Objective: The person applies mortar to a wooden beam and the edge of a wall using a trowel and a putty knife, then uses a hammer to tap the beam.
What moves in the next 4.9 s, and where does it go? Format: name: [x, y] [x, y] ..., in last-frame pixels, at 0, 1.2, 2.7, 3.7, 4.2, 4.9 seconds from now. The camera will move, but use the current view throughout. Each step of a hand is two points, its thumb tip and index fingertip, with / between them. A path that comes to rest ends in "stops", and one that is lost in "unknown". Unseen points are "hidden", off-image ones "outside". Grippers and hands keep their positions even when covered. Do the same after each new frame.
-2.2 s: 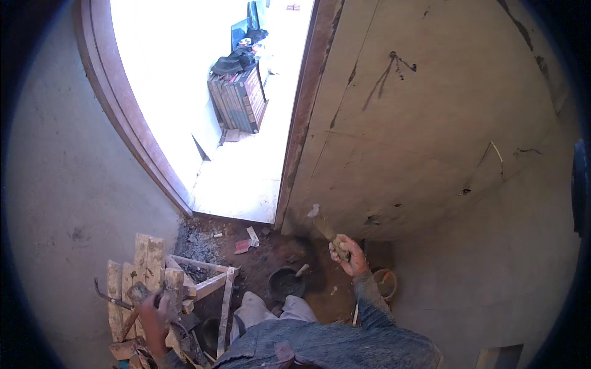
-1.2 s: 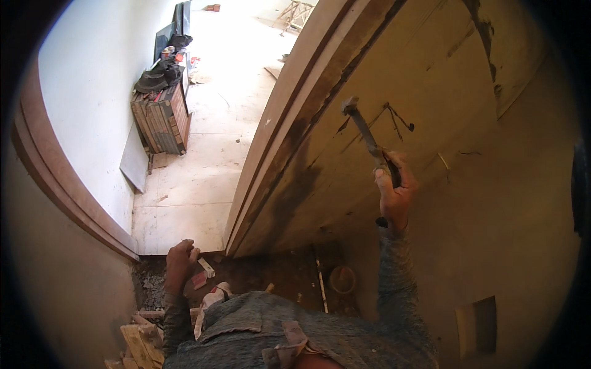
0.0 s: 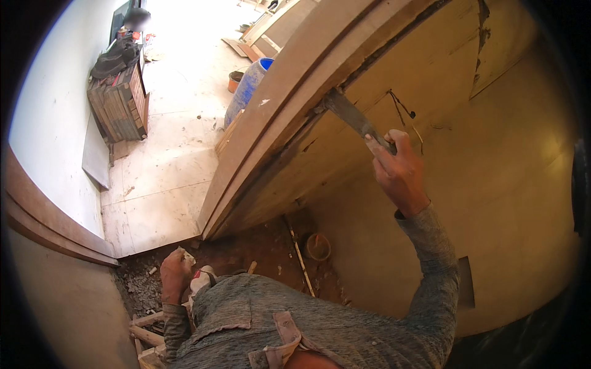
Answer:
metal putty knife: [358, 123] [340, 138] [328, 146] [317, 162] [322, 150] [302, 169]
right hand: [380, 152]/[370, 138] [359, 174]/[350, 154] [336, 174]/[339, 155] [329, 190]/[324, 173] [331, 179]/[328, 163] [312, 196]/[307, 181]

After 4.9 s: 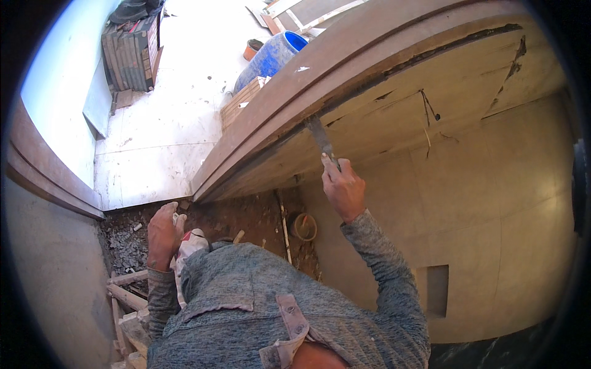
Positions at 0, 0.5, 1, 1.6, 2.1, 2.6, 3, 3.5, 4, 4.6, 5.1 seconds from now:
metal putty knife: [323, 143] [325, 142] [314, 149] [315, 150] [345, 132] [387, 112] [425, 100] [424, 93] [427, 95] [440, 96] [447, 86]
right hand: [327, 172]/[325, 156] [328, 171]/[327, 158] [315, 174]/[314, 161] [316, 173]/[317, 160] [343, 160]/[346, 146] [388, 143]/[390, 127] [423, 131]/[428, 115] [427, 123]/[431, 107] [438, 129]/[440, 110] [450, 128]/[451, 108] [458, 120]/[458, 103]

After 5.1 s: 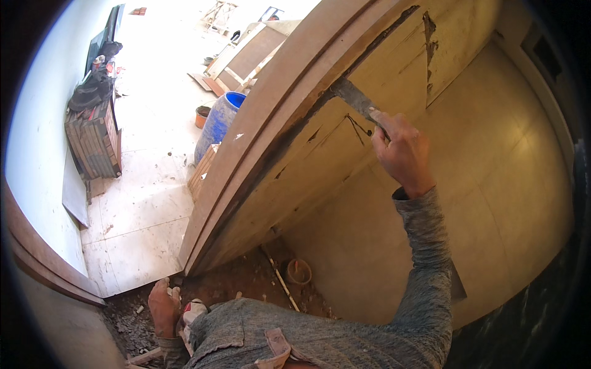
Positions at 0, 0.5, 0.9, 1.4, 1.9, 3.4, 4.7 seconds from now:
metal putty knife: [362, 105] [421, 57] [434, 32] [427, 33] [404, 57] [439, 28] [447, 24]
right hand: [382, 130]/[377, 115] [434, 82]/[435, 71] [446, 44]/[441, 40] [436, 44]/[433, 44] [417, 73]/[413, 72] [459, 45]/[452, 34] [459, 37]/[457, 29]

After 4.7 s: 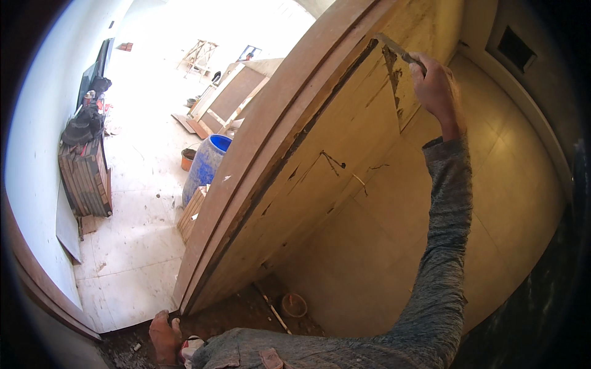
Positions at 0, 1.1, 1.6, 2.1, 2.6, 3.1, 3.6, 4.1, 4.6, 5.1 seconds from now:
metal putty knife: [401, 53] [362, 98] [325, 139] [306, 167] [345, 129] [349, 114] [349, 113] [348, 119] [344, 119] [351, 107]
right hand: [412, 63]/[411, 55] [373, 106]/[369, 104] [338, 153]/[335, 151] [317, 183]/[315, 179] [357, 155]/[352, 146] [361, 133]/[360, 121] [369, 136]/[364, 122] [366, 140]/[361, 126] [363, 137]/[358, 125] [371, 128]/[366, 115]

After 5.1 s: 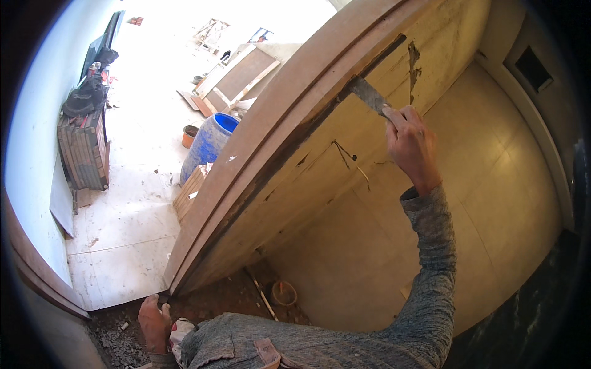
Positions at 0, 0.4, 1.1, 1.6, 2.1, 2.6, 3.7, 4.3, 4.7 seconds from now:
metal putty knife: [374, 100] [374, 98] [383, 92] [419, 62] [405, 57] [363, 103] [312, 158] [283, 190] [278, 203]
right hand: [392, 124]/[388, 110] [393, 122]/[388, 110] [401, 112]/[396, 100] [429, 78]/[427, 71] [412, 71]/[410, 65] [371, 120]/[368, 114] [321, 176]/[322, 168] [289, 208]/[291, 199] [292, 216]/[286, 210]

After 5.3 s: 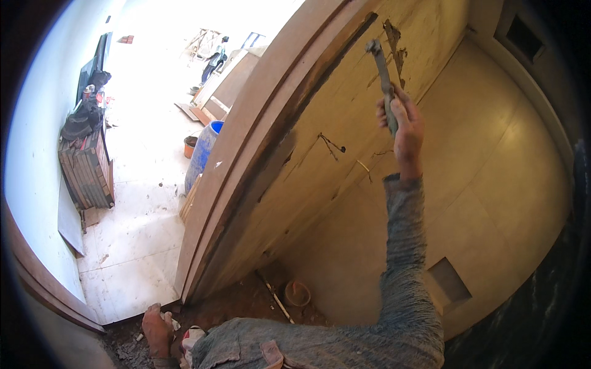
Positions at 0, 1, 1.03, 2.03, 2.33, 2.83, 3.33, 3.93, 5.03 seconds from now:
metal putty knife: [385, 83] [371, 55] [372, 54] [370, 53] [377, 47] [375, 47] [391, 29] [363, 52] [292, 149]
right hand: [395, 102]/[386, 89] [400, 73]/[389, 63] [400, 73]/[389, 62] [399, 66]/[389, 58] [399, 61]/[391, 49] [402, 65]/[391, 54] [402, 41]/[398, 36] [373, 64]/[370, 61] [300, 168]/[301, 156]

